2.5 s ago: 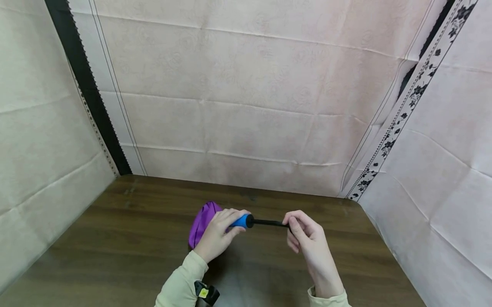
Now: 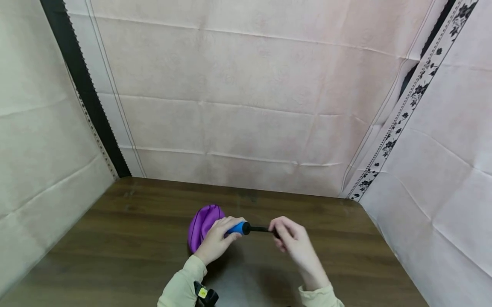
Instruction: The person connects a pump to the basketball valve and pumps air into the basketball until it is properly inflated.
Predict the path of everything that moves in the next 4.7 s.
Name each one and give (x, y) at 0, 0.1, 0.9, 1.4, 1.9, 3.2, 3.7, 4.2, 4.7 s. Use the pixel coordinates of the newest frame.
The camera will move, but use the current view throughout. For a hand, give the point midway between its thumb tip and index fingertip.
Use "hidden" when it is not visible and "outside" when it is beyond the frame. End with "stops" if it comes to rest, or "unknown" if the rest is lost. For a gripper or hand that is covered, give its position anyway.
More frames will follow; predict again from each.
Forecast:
right hand: (269, 227) (275, 227) (253, 230) (275, 227) (271, 226) (258, 228) (270, 224) (252, 226) (263, 224)

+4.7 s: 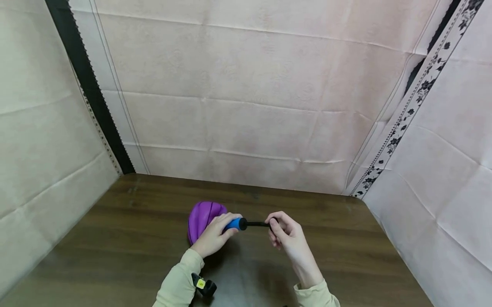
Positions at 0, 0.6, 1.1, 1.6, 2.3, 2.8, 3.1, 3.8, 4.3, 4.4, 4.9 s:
purple basketball: (206, 223) (206, 226) (206, 225) (211, 225) (210, 221) (205, 218) (208, 221) (207, 219) (204, 215) (198, 215) (205, 221)
left hand: (240, 222) (243, 229) (241, 225) (246, 229) (245, 227) (239, 224) (242, 227) (240, 224) (240, 223) (236, 220) (243, 225)
right hand: (266, 222) (247, 228) (270, 220) (252, 227) (251, 227) (268, 223) (251, 227) (259, 223) (256, 225) (265, 223) (250, 224)

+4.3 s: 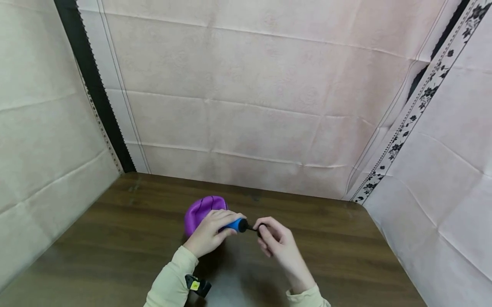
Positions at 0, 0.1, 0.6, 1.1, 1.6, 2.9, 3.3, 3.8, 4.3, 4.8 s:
purple basketball: (204, 217) (197, 216) (204, 222) (195, 220) (204, 221) (194, 224) (204, 223) (202, 225) (207, 226) (205, 228)
right hand: (256, 227) (265, 226) (249, 227) (272, 221) (258, 223) (266, 218) (251, 225) (266, 221) (259, 225) (258, 226)

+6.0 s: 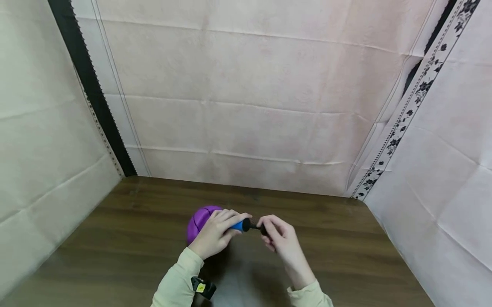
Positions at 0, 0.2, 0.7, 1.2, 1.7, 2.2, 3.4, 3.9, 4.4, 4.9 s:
purple basketball: (206, 226) (200, 225) (203, 226) (199, 228) (205, 229) (201, 229) (203, 230) (205, 232) (197, 233) (200, 232)
blue and black hand pump: (241, 225) (232, 220) (243, 225) (232, 220) (244, 229) (238, 224) (239, 227) (243, 225) (233, 220) (240, 225)
right hand: (260, 222) (273, 220) (254, 224) (269, 222) (253, 228) (264, 224) (253, 225) (270, 221) (271, 221) (261, 223)

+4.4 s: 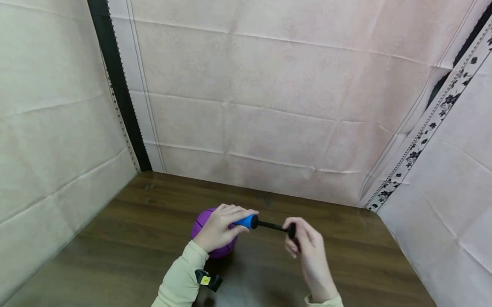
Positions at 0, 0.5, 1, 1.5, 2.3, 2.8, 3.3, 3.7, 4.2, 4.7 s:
blue and black hand pump: (249, 222) (255, 227) (248, 224) (258, 229) (259, 229) (245, 223) (259, 232) (252, 225) (256, 230) (246, 223)
left hand: (253, 222) (259, 226) (251, 225) (261, 229) (260, 227) (247, 221) (260, 229) (255, 223) (255, 227) (248, 221)
right hand: (288, 225) (277, 227) (286, 228) (273, 230) (271, 231) (290, 229) (269, 231) (292, 228) (266, 231) (288, 230)

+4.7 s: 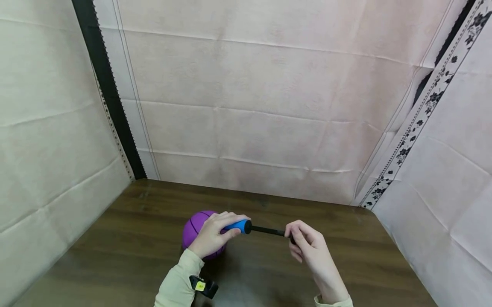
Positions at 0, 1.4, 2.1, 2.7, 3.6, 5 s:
purple basketball: (204, 234) (211, 236) (214, 236) (204, 234) stops
blue and black hand pump: (243, 226) (253, 235) (258, 234) (247, 228) stops
left hand: (245, 224) (254, 234) (262, 234) (250, 228) stops
right hand: (285, 231) (265, 234) (283, 231) (291, 231) (284, 230) (287, 227)

